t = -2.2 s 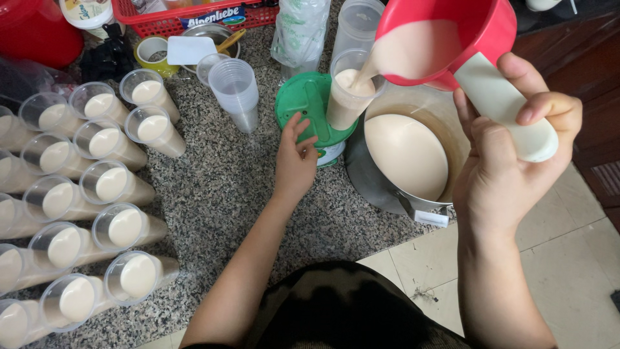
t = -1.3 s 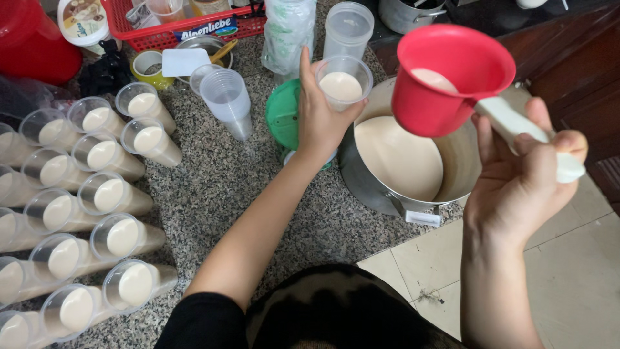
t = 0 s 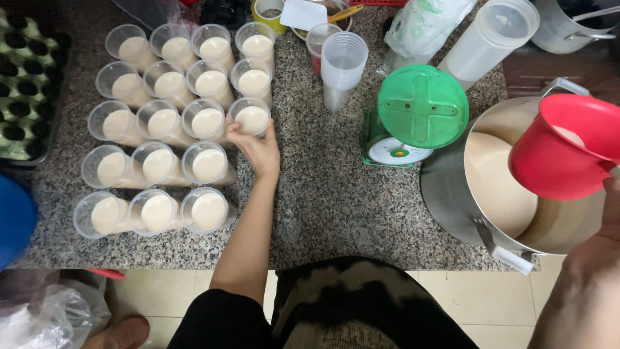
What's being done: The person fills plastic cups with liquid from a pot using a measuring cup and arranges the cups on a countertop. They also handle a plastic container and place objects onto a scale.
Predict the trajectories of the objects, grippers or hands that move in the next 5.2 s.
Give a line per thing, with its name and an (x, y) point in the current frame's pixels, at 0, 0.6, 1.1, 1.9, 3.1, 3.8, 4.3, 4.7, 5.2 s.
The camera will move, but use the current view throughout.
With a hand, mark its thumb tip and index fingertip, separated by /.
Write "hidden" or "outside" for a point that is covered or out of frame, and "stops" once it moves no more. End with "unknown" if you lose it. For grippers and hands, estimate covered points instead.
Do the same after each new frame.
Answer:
red measuring scoop with white handle: (567, 147) (600, 150) outside outside (585, 42) (603, 50) (542, 187) (570, 185) (509, 202)
large aluminium pot: (504, 184) (504, 184) (504, 184) (504, 184) (504, 184) (504, 184) (520, 170) (551, 190) (563, 184)
clear plastic cup: hidden (336, 55) (336, 47) (474, 93) (464, 94) (459, 90) stops
left hand: (270, 121)/(237, 121) (340, 73)/(337, 61) (333, 54)/(333, 53) (448, 104)/(459, 92) (435, 121)/(436, 89) (451, 199)/(433, 170) (466, 209)/(434, 192) (450, 223)/(426, 188) (460, 217)/(440, 178)
right hand: (619, 190)/(610, 164) outside outside outside (554, 175)/(583, 197) (593, 179)/outside (571, 231)/(588, 227) (541, 246)/(537, 234) (560, 256)/(578, 257)

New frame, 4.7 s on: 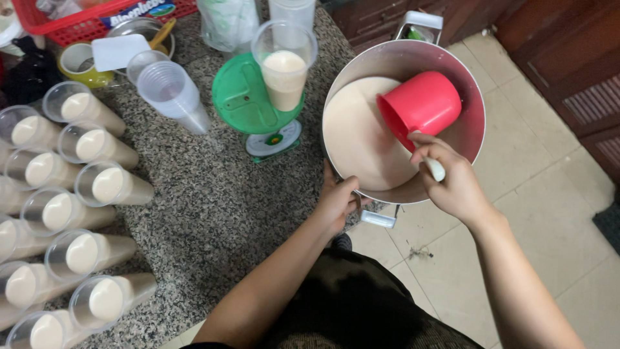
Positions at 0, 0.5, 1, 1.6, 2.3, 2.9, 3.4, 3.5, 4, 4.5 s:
red measuring scoop with white handle: (419, 109) (388, 143) (425, 74) (398, 2) (350, 2) (345, 8) (347, 5) (347, 6) (345, 3) (363, 5)
large aluminium pot: (402, 124) (408, 114) (377, 109) (374, 120) stops
left hand: (357, 182)/(327, 159) (362, 173)/(334, 144) (363, 150)/(326, 147) (353, 153)/(350, 155) (280, 158)/(281, 155) (285, 162)/(284, 160) (284, 163)/(287, 160) stops
right hand: (424, 169)/(415, 162) (441, 169)/(452, 164) (518, 139)/(547, 130) (491, 84)/(538, 70) (431, 81)/(478, 65) (409, 78)/(449, 76) (402, 77)/(442, 78) (402, 78)/(442, 79) (398, 79)/(437, 84) (449, 56)/(490, 60)

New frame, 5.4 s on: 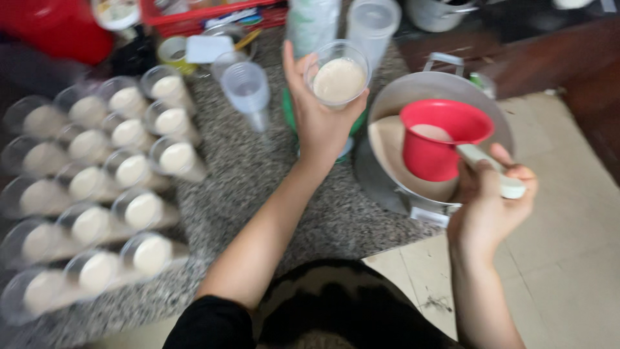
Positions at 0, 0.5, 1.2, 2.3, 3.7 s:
red measuring scoop with white handle: (444, 138) (434, 130) (434, 136) (459, 138) (455, 23)
clear plastic cup: (338, 78) (198, 184) (187, 197) (196, 189) (196, 189)
clear plastic cup: hidden hidden hidden (252, 79) (361, 81)
left hand: (364, 95)/(286, 49) (226, 188)/(152, 174) (213, 205)/(147, 182) (247, 93)/(247, 89) (347, 103)/(357, 88)
right hand: (487, 164)/(511, 168) (470, 146)/(483, 129) (475, 148)/(477, 131) (500, 171)/(525, 164) (477, 130)/(520, 141)

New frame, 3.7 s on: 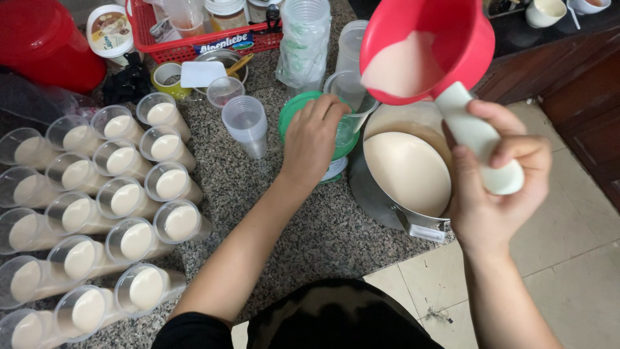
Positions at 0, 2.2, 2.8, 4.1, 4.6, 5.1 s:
red measuring scoop with white handle: (428, 50) (428, 147) (498, 134) (455, 126) (439, 127) (525, 71)
large aluminium pot: (407, 170) (407, 170) (407, 170) (409, 149) (411, 146) (419, 136)
left hand: (337, 122)/(346, 108) (382, 239)/(373, 220) (396, 204)/(381, 195) (430, 198)/(430, 194) (437, 197)/(438, 188) (436, 198)/(385, 205)
right hand: (457, 145)/(495, 153) (460, 185)/(470, 178) (538, 167)/(548, 156) (517, 151)/(488, 144) (499, 180)/(476, 153) (552, 151)/(539, 123)

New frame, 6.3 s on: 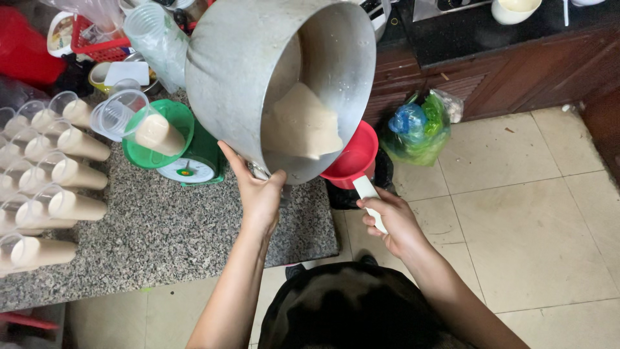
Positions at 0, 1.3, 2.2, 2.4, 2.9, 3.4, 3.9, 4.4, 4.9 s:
red measuring scoop with white handle: (353, 157) (344, 147) (341, 147) (342, 148) (343, 149) (346, 150) (366, 157) (436, 145) (322, 113)
large aluminium pot: (281, 85) (273, 79) (291, 79) (293, 80) (295, 80) (301, 83) (289, 98) (286, 172) (261, 164)
left hand: (281, 174)/(218, 143) (278, 166)/(204, 129) (292, 163)/(220, 129) (294, 165)/(221, 129) (296, 164)/(220, 129) (299, 167)/(225, 132) (291, 178)/(229, 155) (282, 226)/(285, 217) (264, 193)/(284, 189)
right hand: (366, 203)/(361, 189) (363, 200)/(360, 183) (362, 197)/(358, 182) (363, 197)/(358, 181) (363, 197)/(358, 183) (365, 199)/(361, 186) (383, 206)/(380, 194) (441, 196)/(443, 180) (348, 215)/(348, 187)

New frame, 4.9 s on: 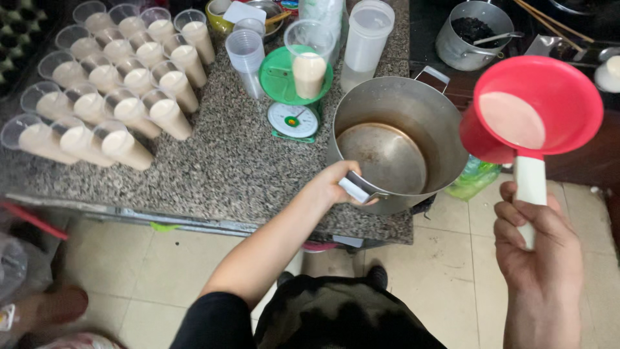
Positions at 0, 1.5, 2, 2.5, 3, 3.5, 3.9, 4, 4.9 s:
red measuring scoop with white handle: (530, 110) (356, 33) (343, 35) (338, 45) (339, 44) (339, 41) (340, 42) (341, 43) (386, 83)
large aluminium pot: (397, 143) (380, 152) stops
left hand: (359, 175)/(370, 179) (270, 136)/(279, 138) (273, 131)/(286, 136) (276, 136)/(288, 141) (273, 143)/(283, 144) (270, 144)/(280, 141) (269, 144)/(280, 140) (270, 143)/(279, 139) (327, 71)/(276, 12)
right hand: (520, 208)/(520, 185) (320, 129)/(349, 93) (308, 121)/(339, 82) (311, 118)/(341, 80) (311, 117)/(342, 80) (311, 116)/(343, 76) (312, 116)/(343, 78) (314, 117)/(344, 80) (362, 147)/(375, 128)

